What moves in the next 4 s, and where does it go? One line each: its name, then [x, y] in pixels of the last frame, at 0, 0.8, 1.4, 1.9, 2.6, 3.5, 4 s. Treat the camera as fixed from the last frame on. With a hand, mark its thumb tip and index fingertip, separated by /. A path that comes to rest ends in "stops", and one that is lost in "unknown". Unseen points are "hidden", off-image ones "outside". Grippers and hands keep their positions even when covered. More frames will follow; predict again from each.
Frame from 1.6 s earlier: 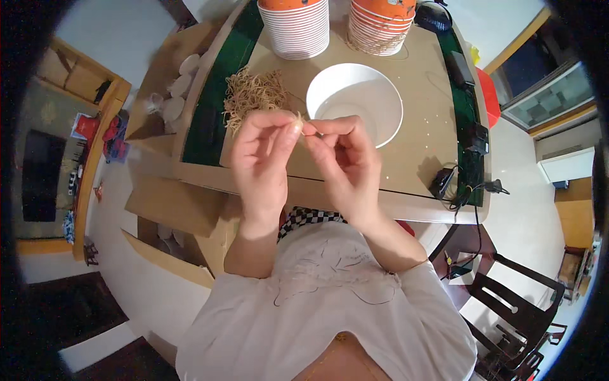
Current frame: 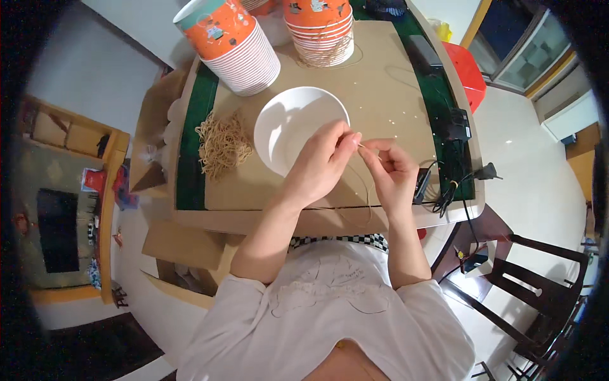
orange and white paper bucket: [300, 130] [298, 128] [295, 131] [293, 131] [294, 131] [291, 130] [297, 144]
piece of twine: [364, 171] [335, 190] [335, 192] [334, 174] [330, 196] [325, 152] [326, 163]
left hand: [355, 141]/[348, 147] [311, 158]/[311, 146] [315, 151]/[317, 133] [330, 161]/[321, 165] [314, 154]/[320, 146] [317, 133]/[314, 133] [330, 146]/[333, 148]
right hand: [361, 150]/[364, 147] [332, 152]/[333, 149] [344, 154]/[343, 155] [337, 169]/[337, 162] [334, 162]/[338, 159] [321, 183]/[321, 176] [329, 139]/[326, 131]

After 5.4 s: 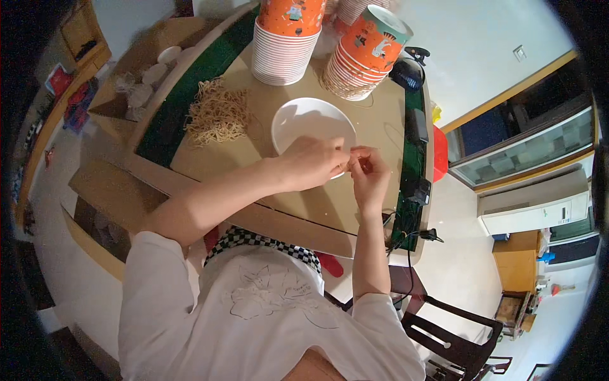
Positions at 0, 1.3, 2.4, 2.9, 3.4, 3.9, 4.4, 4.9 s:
orange and white paper bucket: [313, 135] [299, 138] [298, 154] [296, 159] [297, 157] [287, 151] [330, 145] [331, 147]
piece of twine: [348, 157] [309, 177] [332, 154] [331, 153] [340, 167] [350, 181] [295, 184] [299, 177]
left hand: [338, 168]/[336, 164] [333, 159]/[331, 158] [329, 149]/[326, 148] [327, 139]/[327, 137] [333, 152]/[327, 149] [345, 173]/[345, 176] [274, 203]/[273, 197] [293, 182]/[289, 176]
right hand: [349, 153]/[351, 152] [339, 165]/[339, 161] [333, 157]/[334, 155] [332, 159]/[332, 154] [347, 157]/[349, 154] [341, 181]/[339, 171] [320, 187]/[317, 178] [310, 190]/[309, 180]

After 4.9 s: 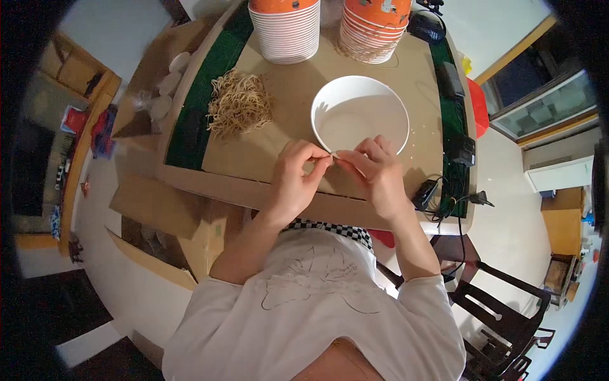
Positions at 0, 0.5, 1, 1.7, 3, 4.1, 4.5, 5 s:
orange and white paper bucket: [360, 118] [363, 117] [359, 121] [372, 149] [319, 134] [345, 109] [329, 103] [319, 108]
piece of twine: [333, 155] [331, 150] [329, 157] [385, 199] [436, 104] [354, 159] [344, 157] [361, 165]
left hand: [327, 161]/[322, 156] [323, 152]/[325, 150] [321, 157]/[324, 160] [334, 154]/[332, 136] [368, 153]/[379, 115] [327, 140]/[335, 133] [338, 134]/[350, 122] [322, 149]/[324, 134]
right hand: [347, 167]/[344, 156] [343, 162]/[343, 153] [333, 185]/[338, 172] [382, 212]/[381, 211] [537, 105]/[515, 110] [387, 179]/[389, 175] [384, 159]/[388, 148] [414, 158]/[415, 148]

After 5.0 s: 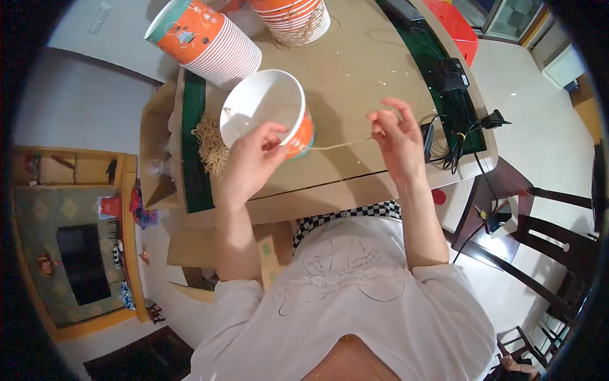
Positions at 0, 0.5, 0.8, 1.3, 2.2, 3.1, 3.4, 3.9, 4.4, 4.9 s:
orange and white paper bucket: [267, 115] [280, 107] [284, 108] [283, 109] [285, 106] [284, 107] [283, 108] [281, 106] stops
piece of twine: [328, 147] [309, 160] [307, 162] [307, 160] [317, 163] [314, 158] [314, 154] [309, 156] [307, 156] [317, 116]
left hand: [286, 150]/[283, 135] [310, 127]/[304, 121] [312, 132]/[310, 120] [308, 128]/[309, 117] [317, 130]/[319, 110] [312, 112]/[309, 112] [308, 119]/[311, 109] [310, 123]/[313, 111] [312, 114]/[310, 112] [309, 149]/[306, 120]
right hand: [382, 113]/[380, 102] [328, 124]/[327, 124] [328, 123]/[327, 121] [322, 137]/[324, 133] [339, 128]/[333, 128] [330, 126]/[332, 123] [328, 121]/[333, 119] [327, 123]/[333, 123] [330, 121]/[332, 114] [318, 98]/[318, 93]

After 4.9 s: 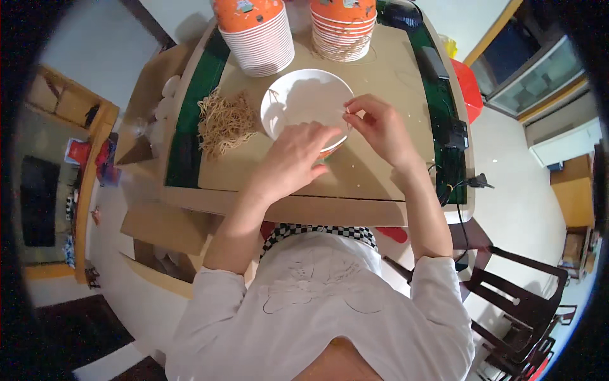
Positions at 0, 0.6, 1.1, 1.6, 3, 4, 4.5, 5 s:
orange and white paper bucket: [307, 112] [309, 122] [305, 121] [302, 123] [295, 110] [301, 108] stops
piece of twine: [343, 133] [347, 134] [342, 122] [355, 130] [331, 127] [340, 123] [347, 109] [351, 107]
left hand: [326, 161]/[336, 134] [292, 163]/[296, 156] [345, 130]/[338, 111] [351, 134]/[343, 134] [319, 135]/[310, 129] [324, 123]/[328, 118] [332, 130]/[333, 125] [337, 126]/[334, 122]
right hand: [349, 118]/[351, 113] [348, 123]/[349, 120] [351, 124]/[348, 121] [360, 132]/[359, 125] [345, 103]/[345, 103] [343, 110]/[340, 106] [351, 107]/[347, 102] [347, 108]/[347, 106]

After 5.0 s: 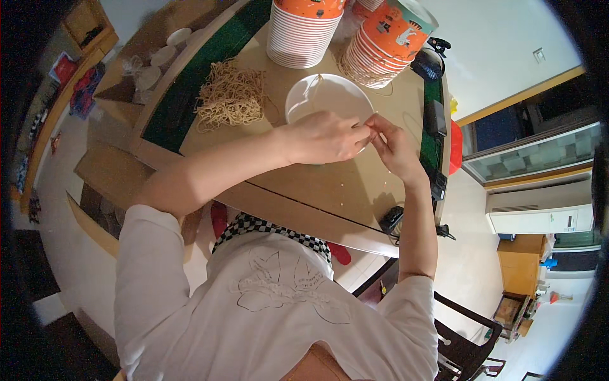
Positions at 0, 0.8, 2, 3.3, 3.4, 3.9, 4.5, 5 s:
orange and white paper bucket: [329, 116] [322, 119] [319, 116] [318, 132] [319, 132] [319, 136] [324, 161] [341, 167]
piece of twine: [369, 133] [346, 144] [348, 144] [363, 139] [363, 140] [368, 143] [374, 135] [296, 162]
left hand: [350, 145]/[349, 140] [358, 133]/[354, 139] [350, 134]/[351, 132] [354, 135]/[349, 131] [352, 136]/[346, 134] [380, 130]/[377, 132] [306, 109]/[305, 117] [303, 138]/[299, 150]
right hand: [365, 133]/[365, 131] [358, 145]/[363, 141] [354, 142]/[357, 140] [367, 140]/[368, 137] [368, 141]/[370, 138] [363, 164]/[372, 152] [376, 125]/[373, 126] [373, 176]/[365, 153]

